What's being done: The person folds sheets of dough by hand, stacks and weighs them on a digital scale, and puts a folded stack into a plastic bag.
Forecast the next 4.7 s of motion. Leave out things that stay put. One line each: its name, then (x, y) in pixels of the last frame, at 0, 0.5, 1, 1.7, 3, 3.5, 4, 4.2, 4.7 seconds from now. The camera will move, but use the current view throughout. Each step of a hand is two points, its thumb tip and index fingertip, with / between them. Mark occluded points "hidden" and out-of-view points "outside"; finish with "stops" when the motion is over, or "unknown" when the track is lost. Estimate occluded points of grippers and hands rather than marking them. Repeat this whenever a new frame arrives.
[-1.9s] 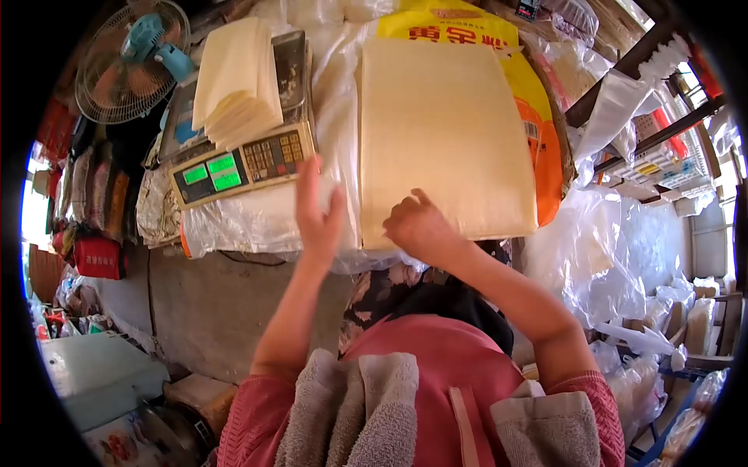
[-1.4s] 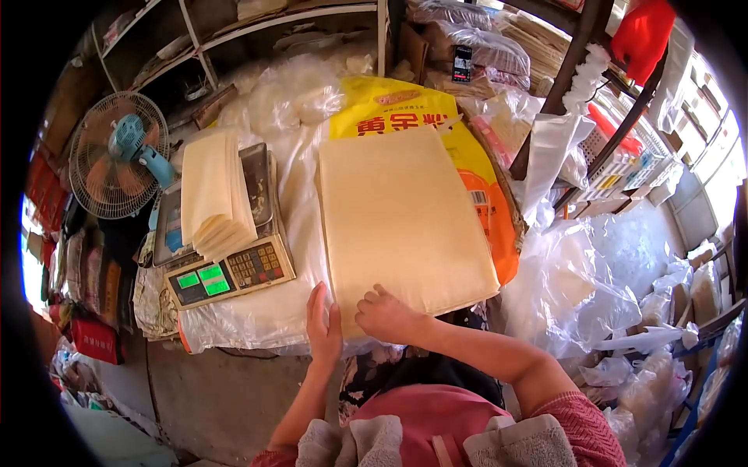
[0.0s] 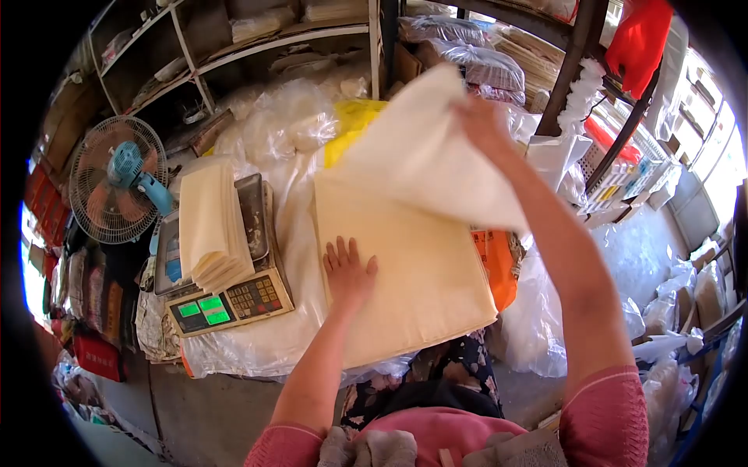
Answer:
pale yellow dough sheet: (427, 158) (418, 227) (424, 304) (397, 252) (396, 274) (396, 276) (401, 256) (403, 256) (394, 258)
left hand: (372, 260)/(349, 240) (366, 267)/(339, 240) (333, 315)/(333, 317) (386, 309)/(368, 277) (359, 308)/(344, 291) (367, 314)/(361, 287) (357, 259)/(341, 248) (379, 263)/(363, 239) (370, 260)/(342, 237)
right hand: (462, 120)/(451, 113) (456, 277)/(429, 264) (511, 320)/(503, 300) (462, 251)/(469, 231) (447, 284)/(458, 286) (438, 309)/(430, 269) (446, 258)/(460, 263) (446, 255)/(458, 247) (424, 264)/(430, 242)

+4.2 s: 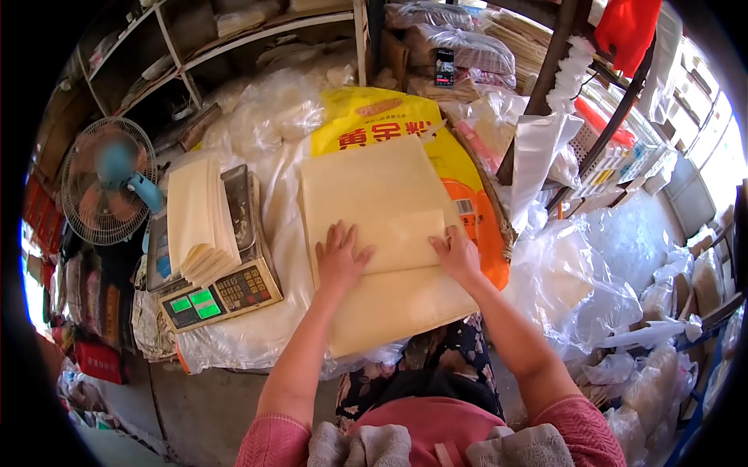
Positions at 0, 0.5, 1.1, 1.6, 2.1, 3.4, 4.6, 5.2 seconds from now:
pale yellow dough sheet: (392, 242) (383, 244) (180, 188) (188, 205) stops
pale yellow dough sheet: (374, 184) (374, 184) (374, 184) (374, 184) (370, 250) (438, 89) (387, 240) (382, 235)
left hand: (366, 249)/(350, 225) (357, 247)/(328, 223) (168, 237)/(154, 210) (181, 262)/(157, 248) (318, 339)/(302, 317) (364, 253)/(339, 232) (324, 260)/(302, 244) (357, 293)/(351, 272)
right hand: (435, 239)/(447, 231) (412, 249)/(417, 226) (395, 307)/(389, 283) (387, 315)/(377, 302) (351, 339)/(353, 340) (456, 20)/(458, 13) (449, 217)/(453, 204) (421, 251)/(416, 231)

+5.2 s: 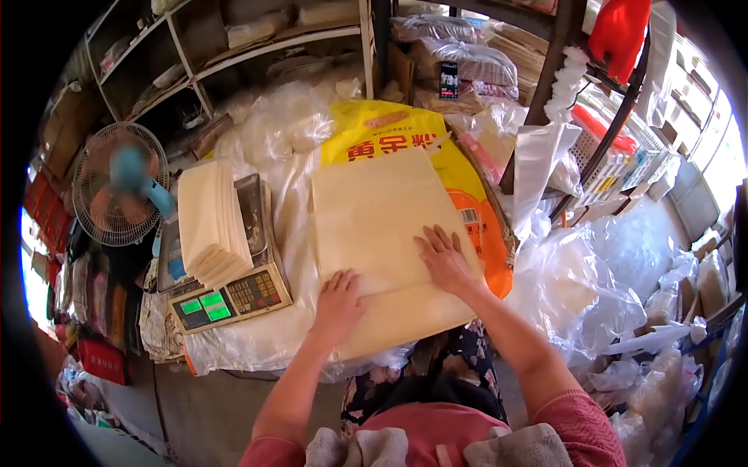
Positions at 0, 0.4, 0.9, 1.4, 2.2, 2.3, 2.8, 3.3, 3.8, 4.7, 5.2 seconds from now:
pale yellow dough sheet: (389, 243) (369, 257) (394, 262) (392, 260) (398, 253) (396, 251) (272, 219) (204, 209) stops
pale yellow dough sheet: (382, 197) (382, 197) (382, 197) (382, 197) (382, 197) (382, 197) (382, 197) (382, 197) (382, 197) (401, 242) (409, 152)
left hand: (365, 298)/(359, 278) (323, 275)/(281, 255) (356, 289)/(338, 271) (358, 296)/(353, 276) (372, 259)/(359, 240) (372, 262)/(358, 242) (262, 276)/(224, 240) (189, 246)/(181, 225) (296, 324)/(275, 302) (355, 327)/(362, 318) (372, 264)/(358, 241)
right hand: (426, 257)/(421, 238) (407, 271)/(387, 257) (442, 268)/(451, 271) (440, 297)/(429, 258) (428, 253)/(429, 227) (440, 243)/(448, 217) (347, 279)/(345, 244) (403, 289)/(398, 275) (362, 341)/(363, 340) (407, 238)/(415, 237) (425, 96)/(422, 90)

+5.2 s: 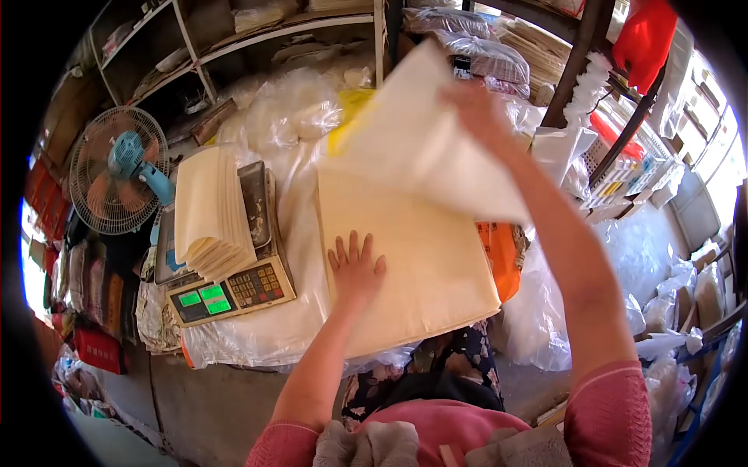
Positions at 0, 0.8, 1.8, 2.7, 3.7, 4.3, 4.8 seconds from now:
pale yellow dough sheet: (421, 146) (402, 252) (397, 240) (402, 254) (405, 241) (396, 243) (184, 169)
left hand: (380, 260)/(366, 235) (350, 303)/(352, 292) (368, 296)/(362, 273) (358, 288)/(340, 264) (372, 246)/(351, 231) (368, 250)/(330, 236) (178, 221)/(155, 190)
right hand: (446, 90)/(442, 84) (497, 293)/(489, 283) (442, 257)/(441, 235) (452, 269)/(459, 276) (456, 242)/(468, 248) (430, 256)/(434, 237) (405, 313)/(398, 291)

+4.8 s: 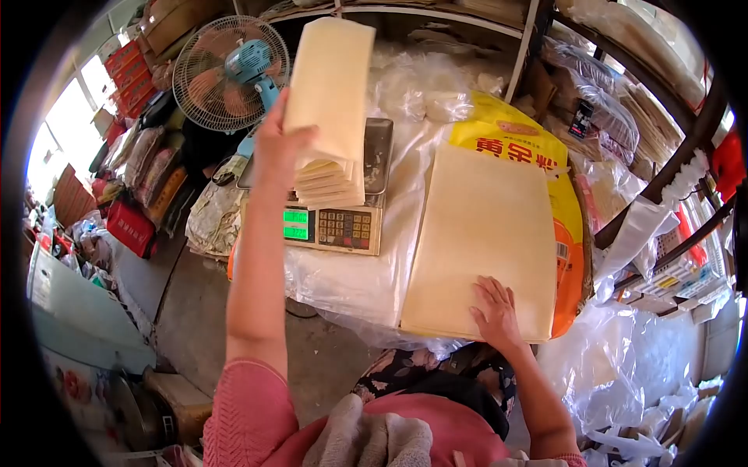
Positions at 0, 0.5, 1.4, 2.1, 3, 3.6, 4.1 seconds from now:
pale yellow dough sheet: (328, 91) (324, 122) (318, 122) stops
pale yellow dough sheet: (485, 239) (485, 239) (494, 248) (487, 247) (603, 147) (492, 261) (489, 250)
left hand: (316, 131)/(298, 95) (298, 134)/(287, 124) (408, 300)/(402, 279) (459, 307)/(458, 272) (461, 312)/(462, 279) (433, 297)/(448, 288) (423, 252)/(420, 251)
right hand: (475, 310)/(478, 287) (477, 308)/(476, 290) (427, 324)/(425, 320) (511, 261)/(501, 255) (658, 127)/(660, 133) (524, 337)/(516, 315) (558, 277)/(560, 264)

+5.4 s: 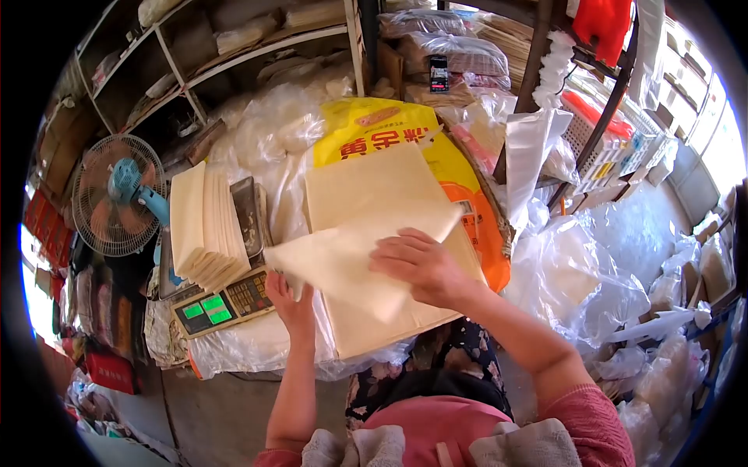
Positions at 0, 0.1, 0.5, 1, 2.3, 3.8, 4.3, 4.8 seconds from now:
pale yellow dough sheet: (356, 259) (372, 261) (382, 258) (388, 259) (388, 247) (300, 224) (184, 212) (184, 232)
left hand: (307, 281)/(270, 271) (328, 293)/(294, 276) (350, 288)/(328, 269) (347, 296)/(343, 278) (366, 255)/(354, 235) (306, 285)/(269, 243) (170, 237)/(167, 214) (280, 311)/(258, 292)
right hand: (406, 272)/(379, 263) (429, 288)/(408, 280) (437, 266)/(442, 264) (440, 287)/(427, 255) (412, 241)/(414, 217) (371, 271)/(372, 241) (403, 293)/(401, 271) (368, 334)/(367, 335)

